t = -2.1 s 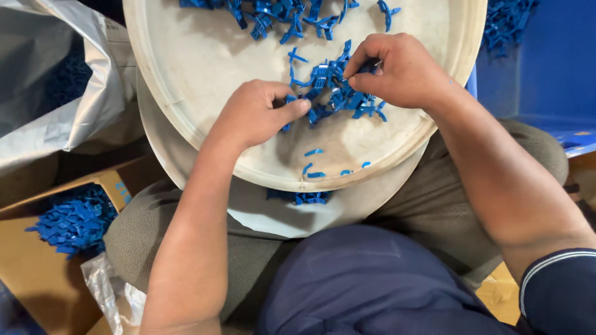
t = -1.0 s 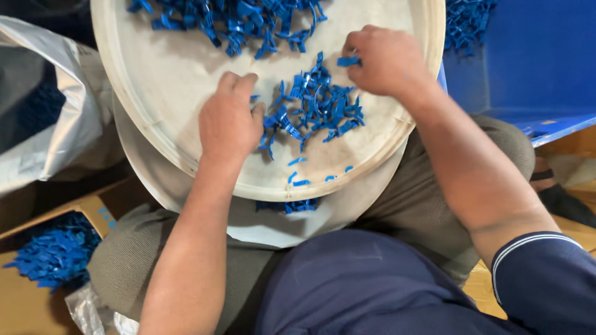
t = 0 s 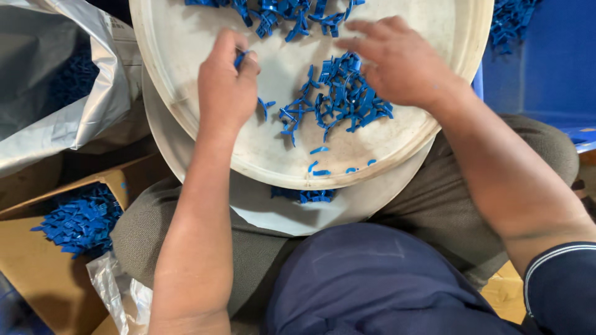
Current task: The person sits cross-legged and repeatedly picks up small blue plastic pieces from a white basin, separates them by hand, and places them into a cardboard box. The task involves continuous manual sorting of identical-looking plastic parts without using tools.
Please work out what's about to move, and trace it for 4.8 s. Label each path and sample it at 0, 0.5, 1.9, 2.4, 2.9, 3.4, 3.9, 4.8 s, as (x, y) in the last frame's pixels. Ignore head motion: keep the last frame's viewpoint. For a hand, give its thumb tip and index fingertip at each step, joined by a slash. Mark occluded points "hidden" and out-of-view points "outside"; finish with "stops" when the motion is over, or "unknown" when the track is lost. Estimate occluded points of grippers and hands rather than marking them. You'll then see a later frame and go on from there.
handful of blue plastic clips: (240, 60) (265, 104) (313, 98) (321, 95) (237, 85) (251, 80) (320, 100) (276, 87)
left hand: (255, 61)/(246, 49) (279, 116)/(255, 110) (309, 80)/(327, 74) (323, 98)/(328, 82) (235, 54)/(238, 48) (285, 73)/(281, 72) (338, 114)/(324, 118) (286, 68)/(281, 57)
right hand: (366, 70)/(346, 46) (421, 53)/(421, 43) (325, 112)/(314, 67) (337, 107)/(335, 90) (388, 58)/(381, 48) (385, 62)/(375, 58) (339, 113)/(329, 90) (385, 61)/(395, 37)

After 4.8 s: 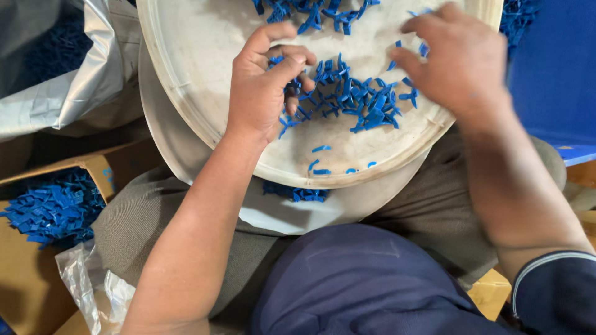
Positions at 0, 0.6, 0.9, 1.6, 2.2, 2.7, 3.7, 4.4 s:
handful of blue plastic clips: (287, 74) (315, 86) (314, 67) (264, 75) (327, 156) (297, 143) (332, 152) (288, 142)
left hand: (299, 55)/(295, 43) (346, 81)/(341, 85) (326, 70)/(329, 68) (267, 42)/(268, 48) (335, 140)/(334, 141) (289, 113)/(293, 113) (335, 160)/(326, 159) (287, 118)/(288, 122)
right hand: (396, 60)/(408, 37) (337, 82)/(337, 59) (334, 88)/(331, 68) (373, 119)/(366, 104) (340, 170)/(344, 155) (375, 122)/(380, 106) (352, 156)/(350, 135) (382, 108)/(388, 81)

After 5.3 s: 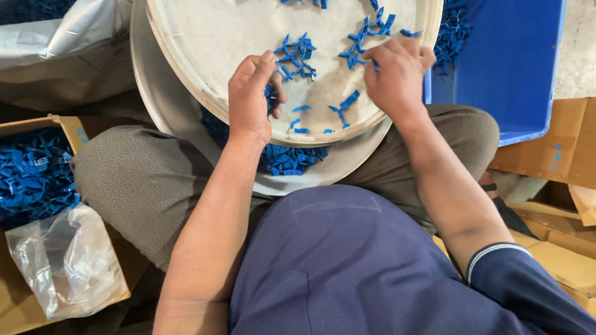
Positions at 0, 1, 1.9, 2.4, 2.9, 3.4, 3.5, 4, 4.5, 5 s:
handful of blue plastic clips: (270, 97) (264, 88) (245, 75) (235, 68) (241, 69) (272, 73) (286, 79) (287, 77) (255, 77) (290, 84)
left hand: (268, 58)/(271, 69) (261, 54)/(264, 64) (242, 47)/(248, 54) (252, 50)/(254, 55) (259, 50)/(260, 56) (294, 65)/(293, 69) (306, 72)/(303, 72) (299, 69)/(288, 76) (264, 57)/(259, 49) (310, 76)/(303, 93)
right hand: (368, 63)/(366, 60) (353, 53)/(353, 48) (293, 79)/(280, 64) (321, 84)/(316, 69) (306, 101)/(304, 81) (306, 90)/(312, 68) (303, 85)/(302, 63) (306, 73)/(305, 68) (298, 73)/(302, 63) (320, 59)/(330, 57)

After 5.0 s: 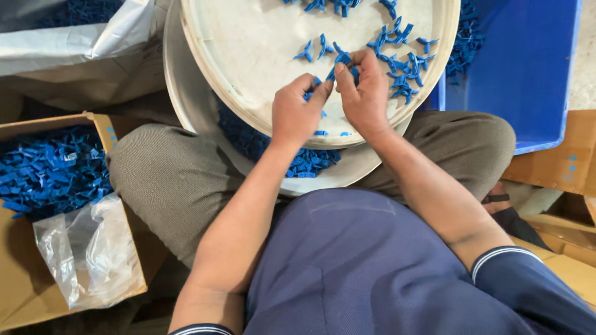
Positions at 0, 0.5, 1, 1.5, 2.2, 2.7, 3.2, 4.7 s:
handful of blue plastic clips: (312, 89) (298, 109) outside hidden hidden hidden hidden hidden
left hand: (332, 82)/(323, 98) (297, 85)/(290, 73) outside (281, 16)/outside (287, 70)/(286, 58) (306, 64)/(315, 51) (302, 56)/(306, 51) (311, 37)/(294, 40)
right hand: (341, 67)/(350, 66) (336, 90)/(331, 72) (344, 58)/(346, 45) (350, 37)/(328, 10) (338, 53)/(336, 40) (350, 71)/(340, 55) (335, 52)/(337, 46) (342, 50)/(337, 50)

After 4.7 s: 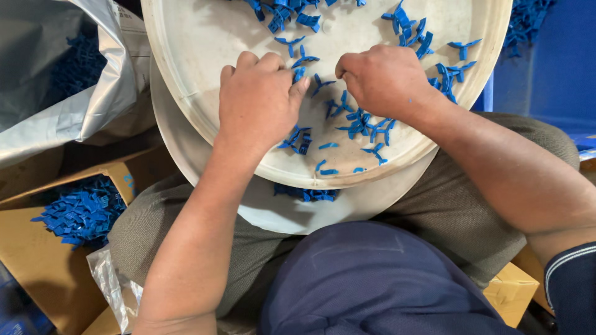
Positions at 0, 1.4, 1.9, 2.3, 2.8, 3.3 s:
handful of blue plastic clips: (298, 74) (291, 91) (242, 65) hidden hidden hidden
small heap of blue plastic clips: (365, 126) (365, 126) (365, 126) (365, 126) (365, 126) (349, 113)
left hand: (305, 84)/(288, 88) (295, 49)/(305, 55) outside/(247, 13) (220, 8)/(233, 20) (238, 11)/(243, 24) (243, 23)/(242, 42)
right hand: (349, 75)/(345, 73) (343, 77)/(350, 60) (395, 15)/outside (312, 93)/(299, 49) (309, 82)/(299, 49) (303, 155)/(274, 128)

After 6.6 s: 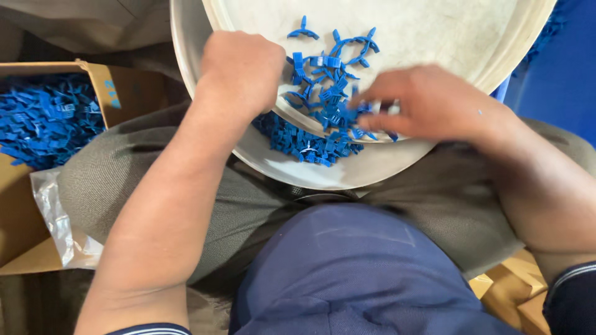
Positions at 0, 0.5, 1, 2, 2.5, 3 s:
round white tray: (377, 54) (388, 66) (399, 78) (369, 51) (368, 35) (352, 65)
small heap of blue plastic clips: (333, 88) (331, 82) (354, 111) (356, 110) (346, 101) (357, 100)
right hand: (363, 126)/(351, 97) (324, 95)/(328, 39) (339, 112)/(341, 79) (317, 86)/(311, 11) (313, 108)/(305, 88) (386, 120)/(376, 48)

